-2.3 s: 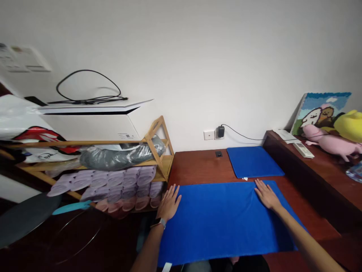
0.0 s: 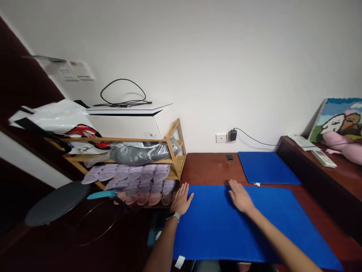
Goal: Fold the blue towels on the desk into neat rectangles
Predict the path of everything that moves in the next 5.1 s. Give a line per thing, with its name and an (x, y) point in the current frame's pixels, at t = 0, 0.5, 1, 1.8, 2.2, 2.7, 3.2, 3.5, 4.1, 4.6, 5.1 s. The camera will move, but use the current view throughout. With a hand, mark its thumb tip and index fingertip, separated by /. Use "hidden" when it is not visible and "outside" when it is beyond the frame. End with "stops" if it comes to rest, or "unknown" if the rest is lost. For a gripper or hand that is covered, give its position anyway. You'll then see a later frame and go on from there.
left hand: (192, 194)/(188, 184) (191, 193)/(188, 183) (191, 193)/(188, 183) (191, 193)/(188, 183) (191, 193)/(188, 183) (191, 193)/(189, 184) (190, 191)/(188, 182) (193, 202)/(193, 190) (195, 225)/(196, 210) (179, 232)/(181, 215) (181, 223)/(181, 210)
right hand: (230, 191)/(229, 182) (243, 195)/(242, 186) (285, 197)/(285, 189) (203, 196)/(204, 186) (276, 195)/(278, 187) (284, 194)/(286, 188) (283, 193)/(285, 186) (265, 200)/(264, 189) (256, 226)/(255, 211) (312, 237)/(308, 221) (307, 230)/(304, 215)

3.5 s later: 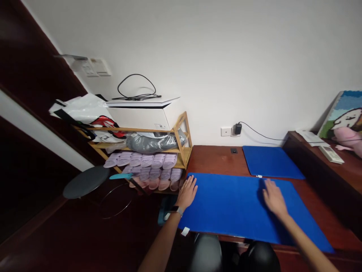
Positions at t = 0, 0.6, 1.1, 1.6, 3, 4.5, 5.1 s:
left hand: (197, 187)/(197, 177) (198, 206)/(199, 194) (184, 210)/(187, 197) (186, 204)/(186, 193) (200, 182)/(198, 173) (198, 179)/(198, 172) (324, 249)/(324, 248)
right hand: (264, 190)/(264, 180) (254, 211)/(254, 199) (308, 225)/(306, 212) (303, 218)/(303, 206) (265, 181)/(267, 174) (289, 182)/(284, 177) (292, 183)/(285, 179)

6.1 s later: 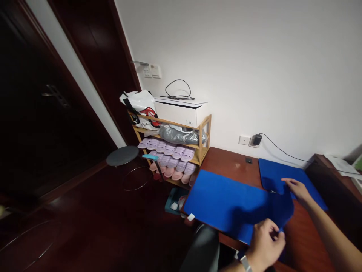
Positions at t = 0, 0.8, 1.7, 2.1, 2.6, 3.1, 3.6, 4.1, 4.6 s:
blue towel: (240, 207) (215, 203) (219, 195) (249, 196) (252, 220) (264, 204) (264, 211) (260, 239) (235, 208)
left hand: (285, 236)/(282, 234) (183, 211)/(185, 209) (187, 186)/(189, 183) (210, 164)/(207, 159) (218, 168)/(216, 163) (223, 162)/(219, 154) (221, 170)/(217, 162) (217, 170)/(214, 165) (222, 176)/(225, 174)
right hand: (284, 179)/(281, 180) (201, 171)/(199, 171) (244, 164)/(243, 165) (304, 178)/(297, 176) (313, 194)/(304, 193) (334, 198)/(321, 193) (331, 208)/(321, 202) (328, 206)/(320, 201) (252, 185)/(252, 182)

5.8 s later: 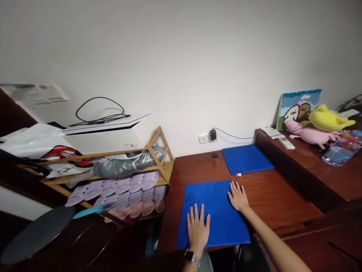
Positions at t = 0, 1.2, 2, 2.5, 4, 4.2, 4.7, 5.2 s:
left hand: (207, 215)/(202, 203) (194, 190)/(193, 182) (223, 187)/(220, 178) (193, 190)/(190, 182) (194, 208)/(191, 198) (224, 214)/(222, 200) (185, 225)/(181, 212) (186, 225)/(182, 212)
right hand: (228, 191)/(230, 183) (227, 185)/(228, 176) (227, 184)/(228, 176) (228, 184)/(229, 177) (233, 210)/(234, 198) (233, 209)/(233, 197) (233, 209)/(233, 197) (237, 223)/(237, 209)

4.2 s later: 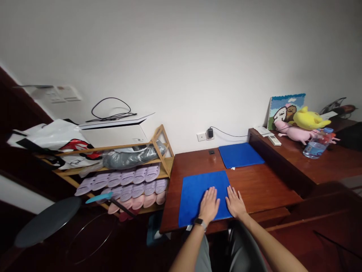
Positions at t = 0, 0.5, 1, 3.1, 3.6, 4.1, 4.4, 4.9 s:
left hand: (218, 200)/(217, 189) (184, 210)/(181, 200) (185, 210)/(181, 200) unknown
right hand: (227, 197)/(227, 188) (227, 197)/(227, 188) (230, 208)/(230, 197) (231, 208)/(231, 197) unknown

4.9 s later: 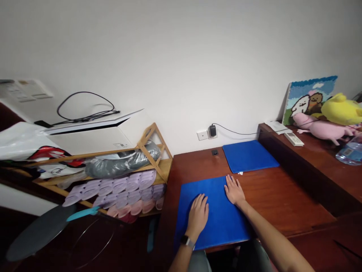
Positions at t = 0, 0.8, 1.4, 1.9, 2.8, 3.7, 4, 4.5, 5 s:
left hand: (206, 204)/(208, 197) (187, 192)/(185, 184) (230, 187)/(227, 178) (187, 194)/(185, 185) (227, 200)/(224, 189) (188, 209)/(184, 198) (212, 208)/(210, 194) (195, 214)/(192, 201) (188, 216)/(185, 203)
right hand: (225, 186)/(226, 177) (225, 186)/(227, 177) (226, 188)/(225, 178) (226, 186)/(227, 177) (228, 198)/(229, 187) (232, 207)/(232, 195) (231, 207)/(232, 194) (232, 207)/(232, 195) (234, 221)/(235, 206)

